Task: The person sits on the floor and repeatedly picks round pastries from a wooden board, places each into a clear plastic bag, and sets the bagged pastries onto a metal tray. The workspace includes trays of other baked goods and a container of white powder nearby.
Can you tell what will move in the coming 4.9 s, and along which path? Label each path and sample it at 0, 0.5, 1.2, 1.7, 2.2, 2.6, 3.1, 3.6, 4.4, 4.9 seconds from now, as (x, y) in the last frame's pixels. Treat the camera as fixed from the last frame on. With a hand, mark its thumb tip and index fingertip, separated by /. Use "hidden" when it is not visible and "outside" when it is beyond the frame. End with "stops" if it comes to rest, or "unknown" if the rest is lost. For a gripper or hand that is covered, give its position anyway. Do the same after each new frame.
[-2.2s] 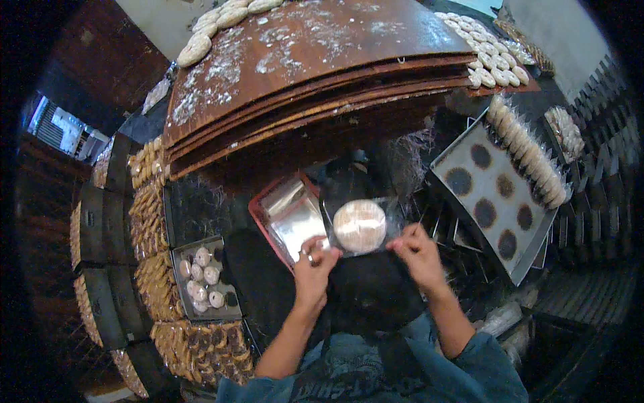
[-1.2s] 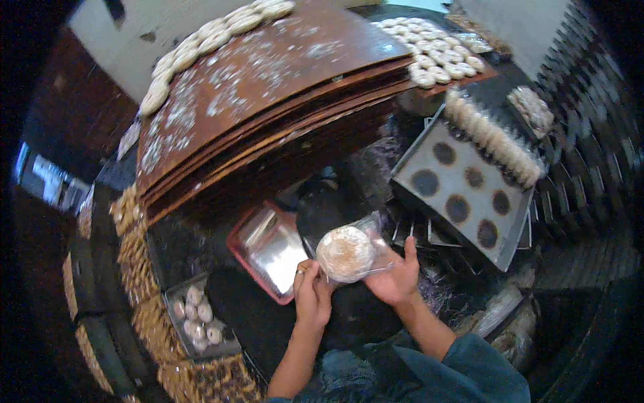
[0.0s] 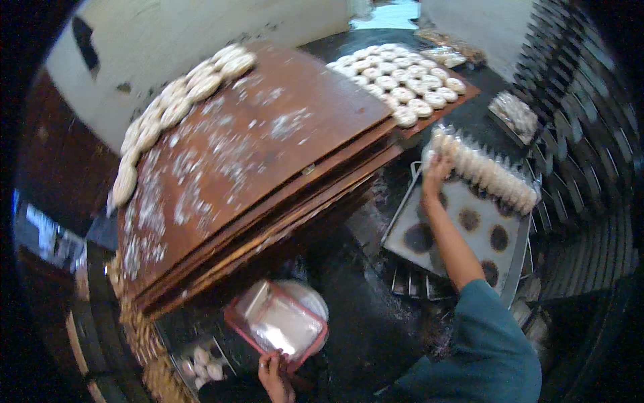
round powdered pastry: (125, 185) (125, 185) (125, 185) (125, 185) (125, 185) (125, 185) (131, 185) (193, 368) (216, 371) (211, 359)
clear plastic bag: hidden (281, 317) (213, 339) (250, 387) (247, 388) (208, 374) (223, 356) (220, 356) (211, 372) (206, 364)
left hand: (275, 355)/(276, 352) (309, 356)/(306, 349) (301, 363)/(297, 354) (192, 387)/(198, 358) outside/(206, 373) (194, 394)/(190, 377) (215, 376)/(219, 355) (217, 379)/(217, 359) (213, 393)/(210, 369) (203, 385)/(200, 359)
right hand: (434, 156)/(446, 153) (279, 317)/(270, 305) (221, 329)/(220, 327) (284, 394)/(258, 394) outside/(217, 386) (155, 272)/(141, 242) (131, 198)/(130, 140) (195, 380)/(165, 337) (199, 364)/(195, 359) (289, 388)/(278, 385)

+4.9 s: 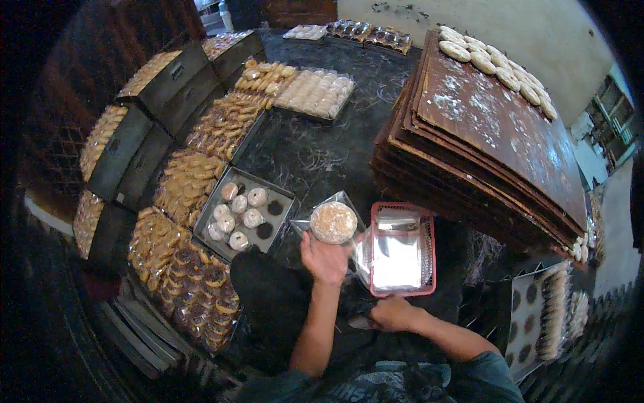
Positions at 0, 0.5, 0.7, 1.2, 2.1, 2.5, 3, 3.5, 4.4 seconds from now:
round powdered pastry: (333, 223) (329, 228) (338, 236) (338, 239) (442, 319) (450, 311) (439, 300) (447, 299) (545, 275)
clear plastic bag: (331, 223) (328, 230) (336, 238) (338, 245) (455, 308) (458, 306) (443, 302) (452, 302) (545, 274)
left hand: (302, 235)/(324, 213) (307, 234)/(320, 217) (315, 237)/(332, 223) (313, 239)/(338, 226) (446, 288)/(448, 274) (448, 290)/(445, 273) (425, 287)/(418, 294) (436, 289)/(437, 288) (420, 260)/(418, 258)
right hand: (371, 308)/(364, 297) (339, 289)/(338, 280) (346, 297)/(347, 290) (385, 251)/(384, 227) (475, 306)/(478, 302) (482, 304)/(478, 302) (459, 313)/(456, 318) (477, 318)/(474, 300) (551, 273)/(549, 275)

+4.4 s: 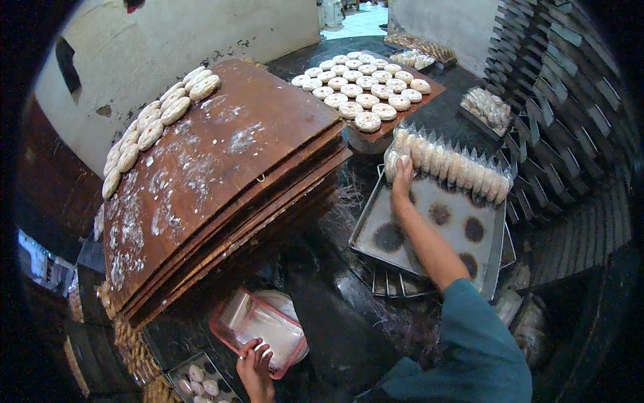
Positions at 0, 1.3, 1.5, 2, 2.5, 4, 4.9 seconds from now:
round powdered pastry: (204, 88) (204, 88) (204, 88) (204, 88) (204, 88) (159, 175) (203, 373)
clear plastic bag: hidden (274, 323) (236, 328) (231, 386) (236, 396) (205, 353) (198, 380)
left hand: (247, 350)/(251, 342) (283, 362)/(281, 354) (281, 362)/(278, 352) (206, 385)/(207, 369) outside/(192, 382) (207, 376)/(202, 365) (204, 396)/(199, 378)
right hand: (404, 158)/(409, 156) (273, 324)/(268, 319) (241, 324)/(234, 326) (255, 391)/(233, 392) outside/(221, 396) (159, 189)/(163, 127) (205, 386)/(168, 358)

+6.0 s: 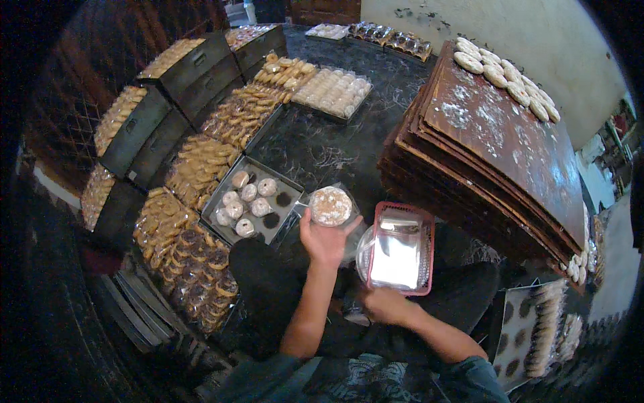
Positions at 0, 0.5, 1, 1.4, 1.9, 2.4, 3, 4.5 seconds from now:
round powdered pastry: (330, 206) (330, 210) (321, 232) (383, 252) (436, 322) (440, 316) (439, 300) (539, 303)
clear plastic bag: (330, 208) (332, 216) (323, 241) (380, 252) (449, 307) (450, 306) (442, 301) (539, 303)
left hand: (305, 210)/(327, 195) (317, 221)/(329, 201) (295, 239)/(321, 222) (342, 236)/(366, 233) (440, 287)/(437, 263) (445, 286)/(443, 278) (424, 281)/(415, 290) (397, 260)/(393, 253)
right hand: (379, 277)/(380, 254) (340, 277)/(340, 268) (372, 251)/(368, 236) (414, 267)/(417, 258) (471, 310)/(471, 310) (475, 303)/(471, 302) (457, 314)/(455, 318) (540, 295)/(542, 306)

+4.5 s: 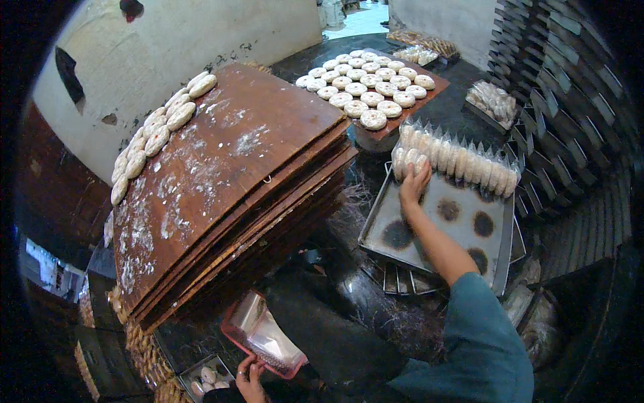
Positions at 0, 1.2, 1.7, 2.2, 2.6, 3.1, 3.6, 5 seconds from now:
round powdered pastry: (181, 115) (181, 115) (181, 115) (181, 115) (181, 115) (181, 115) (188, 115) (205, 391)
clear plastic bag: hidden (284, 327) (226, 338) (246, 398) (249, 399) (210, 392) (242, 397) (204, 395)
left hand: (253, 364)/(254, 357) outside outside/(307, 402) (197, 396)/(204, 375) outside/(203, 375) outside/(186, 391) outside/(213, 390) outside/(205, 395)
right hand: (408, 164)/(427, 160) (268, 323)/(269, 320) (230, 335)/(223, 334) (292, 394)/(266, 402) outside (231, 379)/(212, 371) (190, 132)/(199, 93) (209, 397)/(172, 372)

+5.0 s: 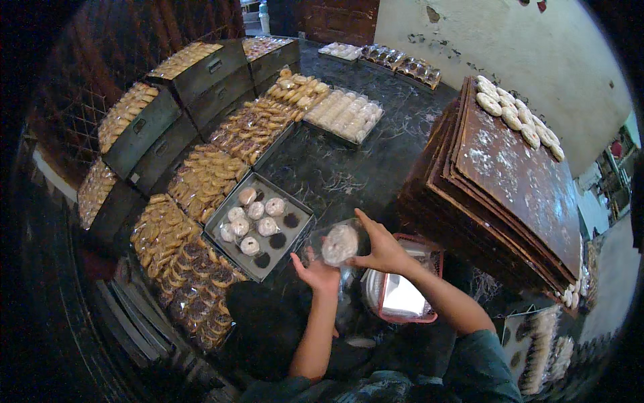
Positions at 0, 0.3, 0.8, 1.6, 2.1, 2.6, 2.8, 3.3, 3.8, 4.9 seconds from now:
round powdered pastry: (339, 245) (315, 245) (349, 242) (346, 243) (358, 257) (446, 332) (440, 356) (437, 348) (449, 322) (487, 364)
clear plastic bag: (333, 245) (326, 246) (347, 244) (350, 248) (361, 266) (457, 324) (451, 348) (452, 338) (456, 325) (489, 364)
left hand: (290, 254)/(311, 236) (283, 254)/(304, 232) (324, 245)/(340, 234) (332, 251)/(342, 237) (340, 257)/(363, 248) (442, 306)/(443, 301) (450, 332)/(451, 320) (450, 321)/(453, 313) (439, 325)/(435, 314) (477, 325)/(478, 316)
right hand: (350, 259)/(361, 208) (359, 249)/(362, 233) (365, 257)/(355, 244) (349, 299)/(351, 296) (406, 278)/(408, 258) (484, 316)/(477, 318) (476, 343)/(472, 345) (468, 339)/(467, 337) (460, 345)/(458, 344) (501, 377)/(507, 351)

